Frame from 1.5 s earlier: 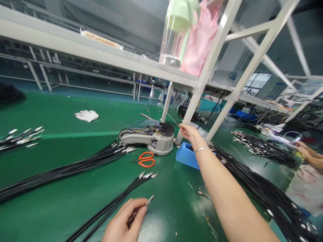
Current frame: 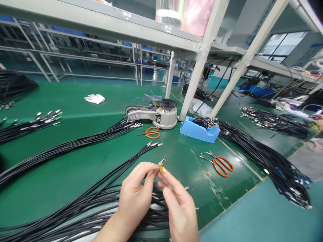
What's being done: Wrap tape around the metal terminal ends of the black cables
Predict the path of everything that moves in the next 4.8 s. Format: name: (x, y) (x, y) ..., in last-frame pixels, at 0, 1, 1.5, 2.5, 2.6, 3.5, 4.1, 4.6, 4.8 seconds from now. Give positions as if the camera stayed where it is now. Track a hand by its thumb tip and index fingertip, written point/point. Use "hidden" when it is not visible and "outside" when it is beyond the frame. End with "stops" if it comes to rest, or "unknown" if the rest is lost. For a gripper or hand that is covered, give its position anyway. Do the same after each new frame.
black cable with metal terminal: (161, 163) (161, 162) (156, 158) (160, 161) stops
piece of yellow tape: (162, 169) (162, 167) (164, 168) (160, 167) stops
left hand: (155, 171)/(159, 172) (154, 171)/(161, 166) (153, 165)/(155, 165) (155, 169)/(155, 168) (155, 170)/(156, 170) (154, 169)/(160, 163) (156, 170)/(158, 166) (156, 168)/(158, 170) (156, 167)/(157, 171)
right hand: (165, 188)/(162, 173) (165, 187)/(162, 172) (166, 185)/(164, 170) (165, 185)/(161, 171) (165, 185)/(161, 170) (164, 183)/(161, 168) (164, 167)/(162, 170) stops

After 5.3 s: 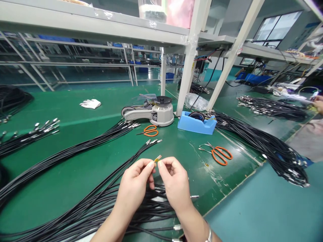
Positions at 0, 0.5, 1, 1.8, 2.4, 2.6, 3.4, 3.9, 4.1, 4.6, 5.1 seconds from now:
black cable with metal terminal: (158, 158) (158, 158) (158, 160) (168, 173) (171, 181) (174, 183) (173, 182) (174, 182) (173, 182) (162, 167) (159, 167)
piece of yellow tape: (156, 161) (156, 161) (155, 163) (166, 174) (168, 182) (170, 183) (171, 184) (171, 184) (171, 184) (161, 170) (158, 170)
left hand: (156, 162)/(155, 171) (155, 163)/(155, 172) (156, 167)/(155, 176) (167, 176)/(168, 182) (168, 182)/(168, 197) (168, 187)/(172, 191) (168, 186)/(167, 200) (168, 186)/(168, 201) (168, 186)/(169, 198) (161, 177)/(163, 171) (160, 177)/(161, 171)
right hand: (161, 163)/(159, 167) (160, 163)/(159, 167) (160, 165)/(160, 168) (168, 170)/(170, 174) (176, 180)/(174, 180) (180, 185)/(176, 182) (178, 183)/(174, 180) (177, 184)/(175, 181) (178, 183)/(175, 180) (168, 179)/(165, 172) (164, 179)/(159, 170)

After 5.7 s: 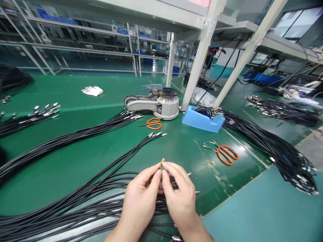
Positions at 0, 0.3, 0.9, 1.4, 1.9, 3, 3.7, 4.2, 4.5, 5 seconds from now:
black cable with metal terminal: (163, 161) (163, 161) (166, 164) (166, 166) (164, 164) (167, 166) (164, 164) stops
piece of yellow tape: (161, 165) (162, 164) (164, 169) (165, 171) (162, 170) (164, 174) (161, 170) stops
orange-handled scissors: (225, 153) (225, 153) (225, 153) (225, 153) (225, 153) (225, 153) (221, 155) (181, 183) (178, 181) (177, 181)
left hand: (164, 173)/(164, 165) (164, 173)/(165, 166) (166, 174)/(167, 171) (167, 176)/(169, 174) (164, 175)/(167, 175) (167, 178)/(169, 180) (165, 174)/(165, 169) (162, 171)/(164, 168) (162, 172)/(164, 169) (163, 173)/(165, 171)
right hand: (167, 174)/(162, 165) (167, 175)/(161, 168) (173, 166)/(168, 161) (168, 171)/(167, 167) (163, 175)/(163, 168) (176, 165)/(172, 166) (224, 159)/(222, 151) (183, 184)/(176, 169) (179, 183)/(172, 168) (179, 182)/(172, 168)

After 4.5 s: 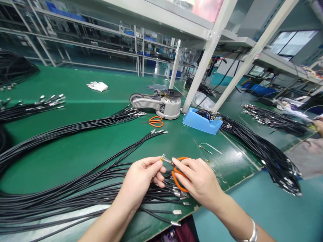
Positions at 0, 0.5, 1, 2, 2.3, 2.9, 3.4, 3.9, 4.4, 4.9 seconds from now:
black cable with metal terminal: (163, 156) (163, 157) (164, 158) (173, 165) (174, 172) (177, 178) (176, 181) (179, 180) (186, 168) (186, 168)
black cable with metal terminal: (166, 132) (166, 132) (166, 132) (166, 132) (166, 132) (166, 132) (166, 132) (166, 132) (166, 132) (165, 140)
piece of yellow tape: (162, 159) (162, 160) (162, 161) (172, 167) (173, 174) (178, 179) (176, 182) hidden hidden hidden
orange-handled scissors: (179, 171) (178, 171) (204, 157) (223, 155) stops
left hand: (165, 162)/(167, 161) (166, 163)/(167, 162) (166, 161)/(165, 157) (170, 169)/(167, 171) (171, 179)/(167, 192) (180, 182)/(177, 194) (177, 186)/(172, 201) (177, 178)/(175, 187) (152, 134)/(150, 135) (149, 129)/(150, 127)
right hand: (179, 173)/(173, 160) (179, 173)/(173, 160) (202, 156)/(199, 147) (176, 167)/(177, 170) (179, 172)/(181, 177) (182, 179)/(182, 184) (181, 182)/(181, 188) (185, 186)/(185, 192) (173, 137)/(170, 137) (167, 140)/(166, 137)

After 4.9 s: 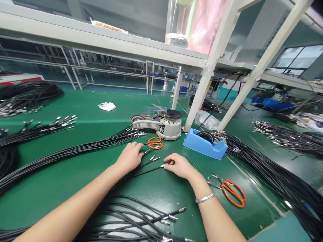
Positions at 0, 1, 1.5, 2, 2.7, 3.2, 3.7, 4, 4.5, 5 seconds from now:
black cable with metal terminal: (163, 166) (165, 171) (164, 170) (162, 169) (166, 180) (164, 181) (164, 181) (164, 181) (163, 181) (165, 183)
piece of yellow tape: hidden hidden hidden (185, 107) (167, 190) (163, 190) (164, 189) (164, 188) (163, 190) (165, 186)
left hand: (146, 153)/(147, 151) (162, 173)/(166, 174) unknown
right hand: (165, 166)/(164, 163) (176, 138)/(174, 141) (178, 109)/(180, 111) (187, 110)/(185, 111) (163, 219)/(167, 193) (157, 220)/(164, 193) (159, 218)/(164, 192) (160, 218)/(164, 192) (161, 216)/(163, 191) (164, 217)/(169, 190)

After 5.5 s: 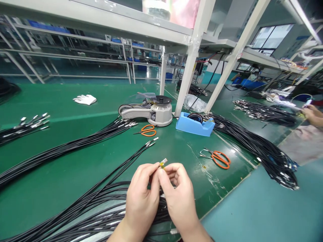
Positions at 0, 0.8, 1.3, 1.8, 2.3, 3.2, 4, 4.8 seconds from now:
black cable with metal terminal: (164, 161) (164, 163) (164, 164) (164, 164) (164, 164) (172, 174) (180, 181) (182, 185)
piece of yellow tape: (161, 165) (162, 167) (162, 167) (162, 167) (161, 168) (169, 176) (177, 182) (179, 186)
left hand: (159, 173)/(161, 167) (161, 169)/(162, 175) (162, 169)/(160, 179) (162, 169)/(161, 179) (162, 170)/(160, 182) (168, 176)/(166, 186) (165, 181)/(166, 177) (178, 188)/(176, 198)
right hand: (161, 173)/(164, 172) (167, 173)/(165, 177) (167, 171)/(165, 175) (166, 172)/(164, 175) (166, 170)/(164, 174) (175, 172)/(173, 173) (182, 181)/(181, 184) (185, 184)/(186, 189)

